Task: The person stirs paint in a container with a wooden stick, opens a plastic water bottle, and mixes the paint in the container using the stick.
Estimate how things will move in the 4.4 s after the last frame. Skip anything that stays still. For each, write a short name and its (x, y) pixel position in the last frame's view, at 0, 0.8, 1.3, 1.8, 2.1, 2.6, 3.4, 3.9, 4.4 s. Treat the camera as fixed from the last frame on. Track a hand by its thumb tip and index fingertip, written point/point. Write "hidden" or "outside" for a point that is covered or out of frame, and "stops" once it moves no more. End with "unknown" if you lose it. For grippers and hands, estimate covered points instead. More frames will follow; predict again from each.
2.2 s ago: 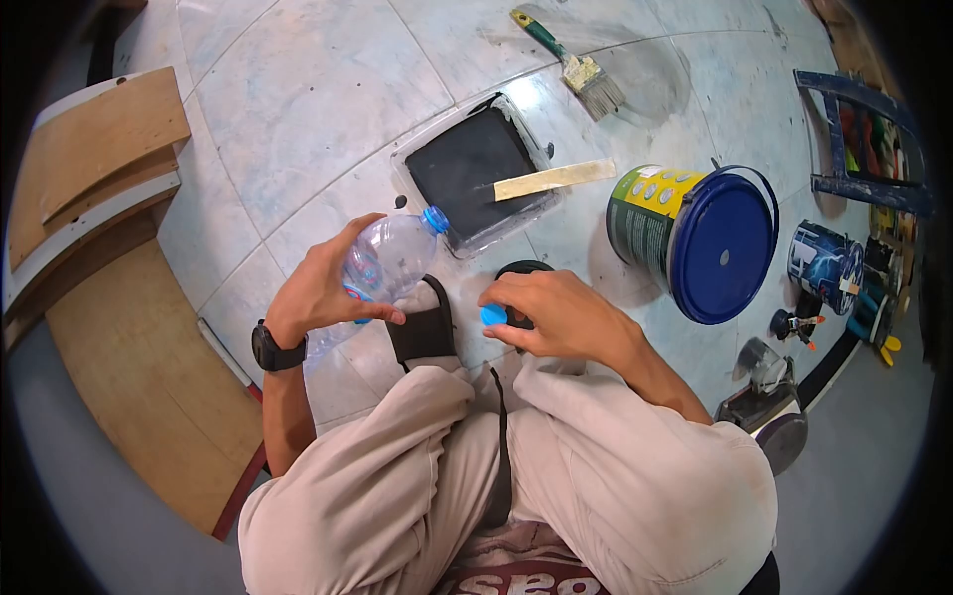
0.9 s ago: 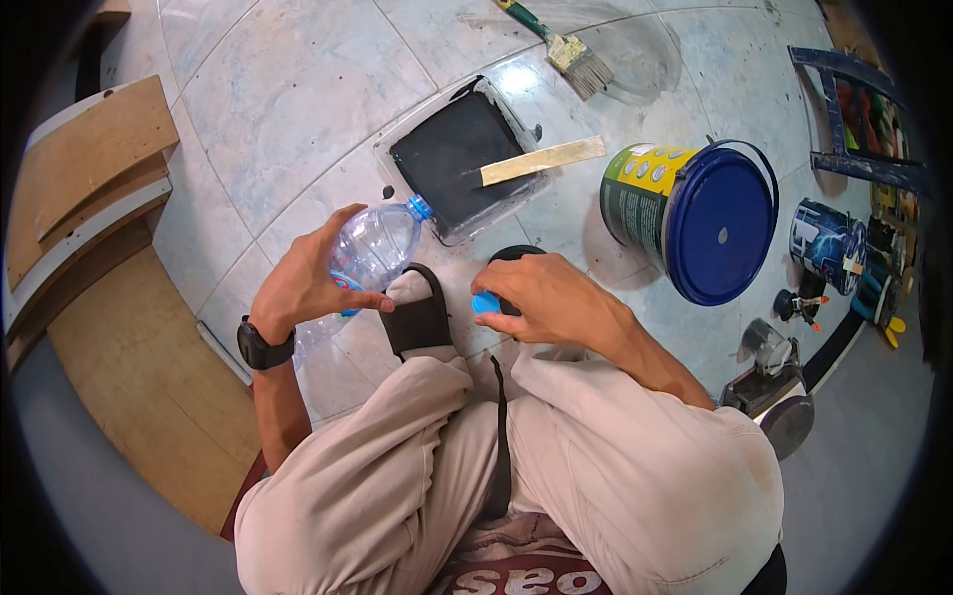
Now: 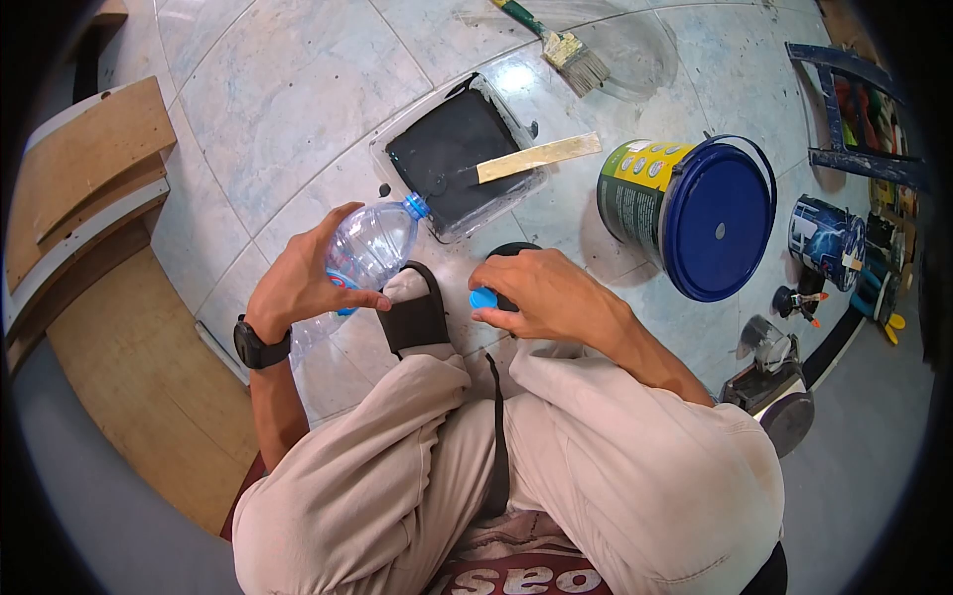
clear plastic water bottle: (362, 256) (395, 175) hidden (768, 88) (767, 106) (754, 109) stops
blue bottle cap: (482, 299) (516, 124) hidden hidden (881, 117) (848, 123) stops
flat wooden stirring stick: (532, 158) (532, 158) (532, 158) (532, 158) (532, 158) (532, 158) (528, 160) (510, 165) (472, 181)
left hand: (389, 313)/(361, 210) (397, 313)/(406, 90) unknown
right hand: (484, 316)/(486, 293) (549, 171)/(493, 89) unknown

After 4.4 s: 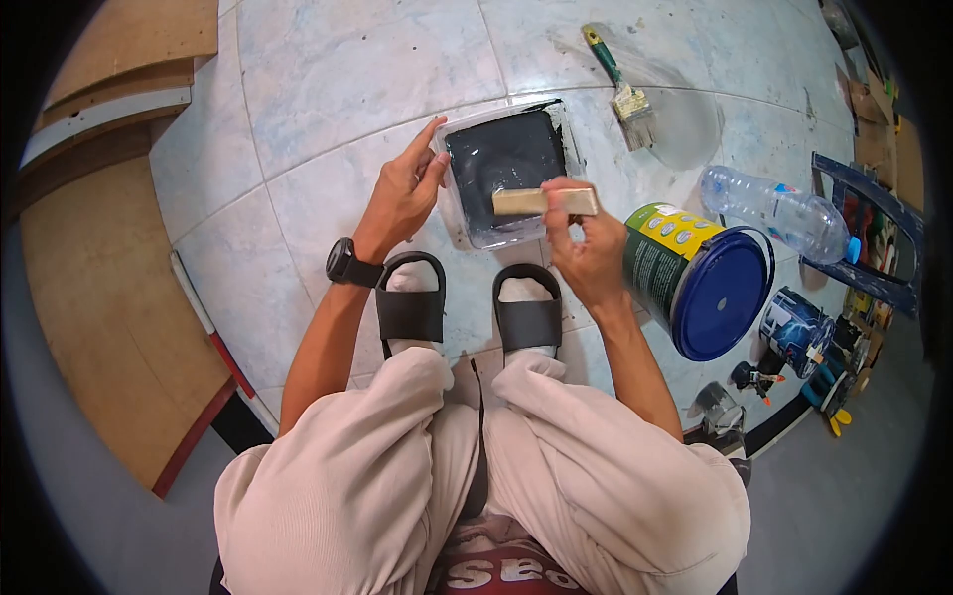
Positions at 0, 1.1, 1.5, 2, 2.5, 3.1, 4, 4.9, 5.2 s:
flat wooden stirring stick: (539, 201) (567, 172) (550, 169) (553, 194) (565, 169) (578, 175) (541, 175) (557, 189) (562, 192)
left hand: (444, 159)/(445, 120) (445, 158)/(444, 116) (443, 159)/(443, 118) (444, 157)/(444, 116) (446, 156)/(445, 117) (445, 160)/(444, 117) (444, 159)/(442, 118) (393, 131)/(401, 92) (383, 122)/(412, 79)
right hand: (560, 198)/(558, 186) (579, 181)/(577, 173) (560, 175)/(558, 172) (566, 183)/(562, 175) (575, 174)/(577, 165) (589, 172)/(589, 165) (554, 180)/(553, 172) (568, 179)/(564, 177) (579, 182)/(574, 182)

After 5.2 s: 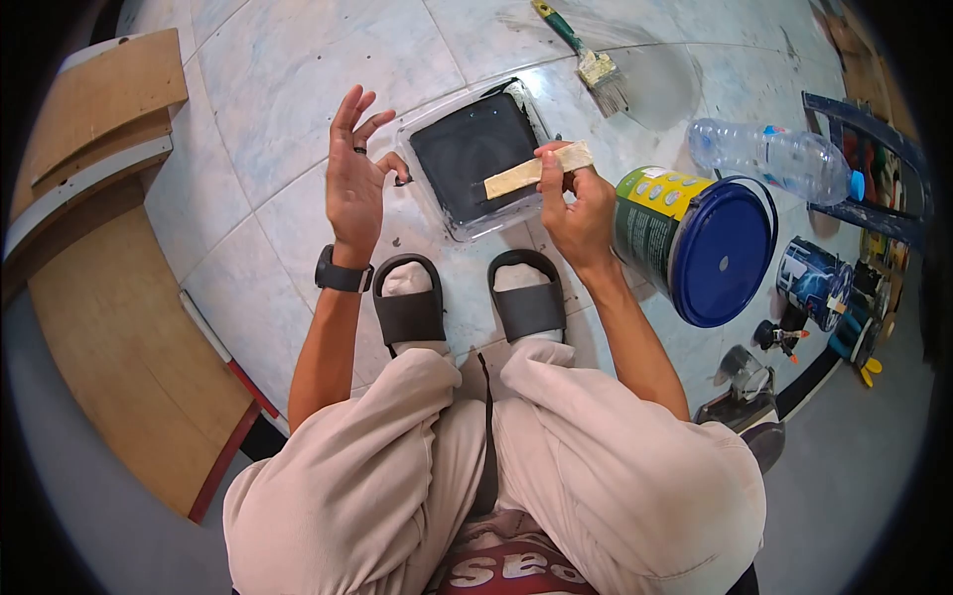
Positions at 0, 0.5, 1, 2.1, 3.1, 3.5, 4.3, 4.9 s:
flat wooden stirring stick: (532, 171) (536, 170) (536, 170) (536, 174) (531, 171) (523, 168) (543, 158) (543, 155)
left hand: (332, 138)/(359, 90) (371, 137)/(354, 95) (322, 151)/(322, 131) (329, 157)/(318, 99) (282, 167)/(312, 96) (340, 122)/(347, 92) (289, 128)/(311, 104) (286, 147)/(315, 69)
right hand: (544, 158)/(541, 159) (550, 156)/(546, 160) (551, 154)/(546, 158) (551, 158)/(546, 160) (548, 170)/(546, 162) (542, 164)/(540, 158) (569, 147)/(563, 140) (614, 139)/(644, 127)

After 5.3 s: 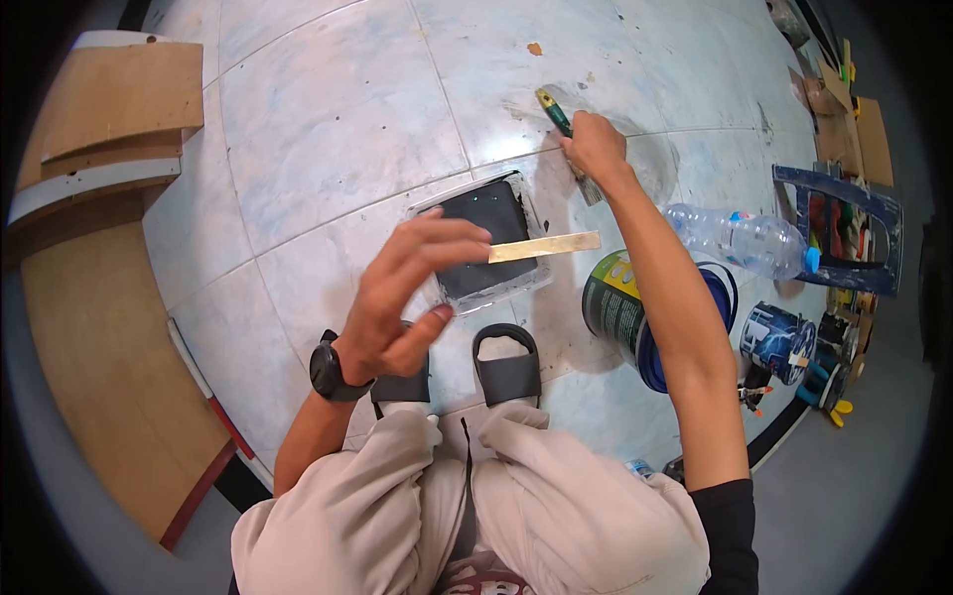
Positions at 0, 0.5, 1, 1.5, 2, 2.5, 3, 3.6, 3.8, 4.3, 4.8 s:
flat wooden stirring stick: (538, 247) (538, 247) (538, 247) (538, 247) (540, 249) (527, 256) (520, 234) (528, 260) (510, 238) (502, 263) (538, 232)
green-handled paintbrush: (570, 135) (571, 127) (587, 148) (599, 151) (592, 184) stops
left hand: (444, 317)/(477, 251) (474, 336)/(519, 308) (460, 333)/(502, 316) (470, 359)/(496, 337) (414, 285)/(415, 281) (432, 284)/(426, 291) stops
right hand: (567, 139)/(576, 135) (600, 91)/(587, 82) (591, 133)/(588, 125) (598, 160)/(605, 159) (571, 240)/(593, 231) (546, 246)/(540, 233) (532, 234)/(533, 223) (538, 252)/(540, 244) (525, 236)/(526, 227) (507, 256)/(509, 250) (550, 227)/(549, 219)

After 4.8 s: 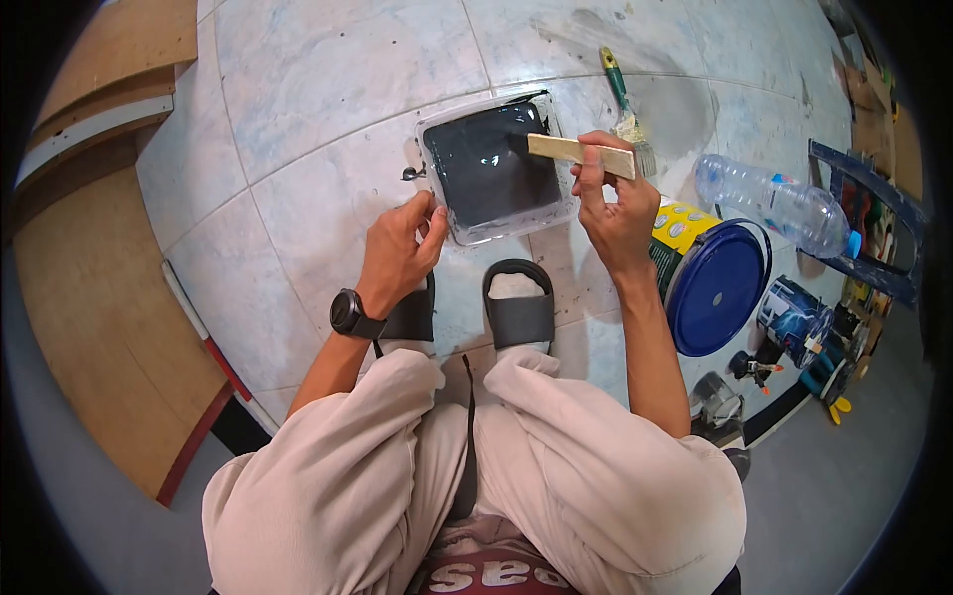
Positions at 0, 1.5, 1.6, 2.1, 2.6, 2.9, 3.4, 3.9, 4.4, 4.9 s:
flat wooden stirring stick: (575, 152) (494, 220) (484, 185) (518, 212) (559, 189) (549, 184) (487, 186) (494, 198) (494, 172) (500, 150)
right hand: (584, 153)/(582, 143) (538, 220)/(532, 204) (533, 185)/(530, 166) (542, 218)/(541, 202) (586, 191)/(588, 176) (567, 179)/(567, 160) (502, 185)/(503, 170) (504, 201)/(507, 189) (505, 176)/(506, 164) (525, 155)/(526, 145)

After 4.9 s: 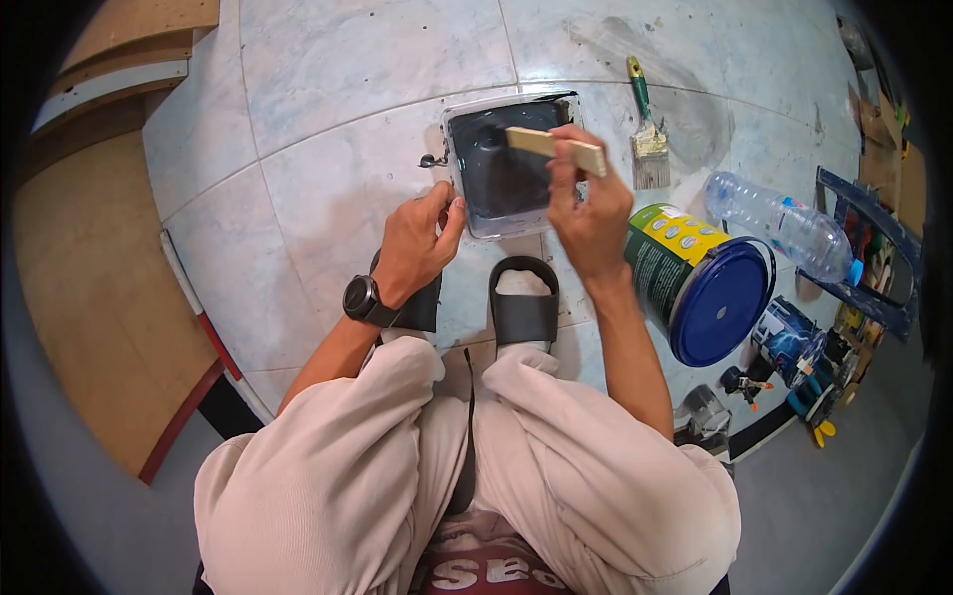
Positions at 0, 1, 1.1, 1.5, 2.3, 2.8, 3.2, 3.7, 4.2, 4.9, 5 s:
flat wooden stirring stick: (548, 146) (588, 163) (572, 195) (608, 188) (547, 165) (550, 201) (552, 219) (567, 210) (567, 219) (544, 211) (570, 178)
right hand: (555, 154)/(557, 144) (596, 162)/(595, 154) (580, 194)/(577, 185) (609, 188)/(612, 180) (555, 172)/(564, 162) (550, 211)/(556, 196) (554, 224)/(559, 211) (567, 215)/(570, 205) (561, 230)/(564, 215) (546, 219)/(548, 206) (568, 189)/(572, 175)

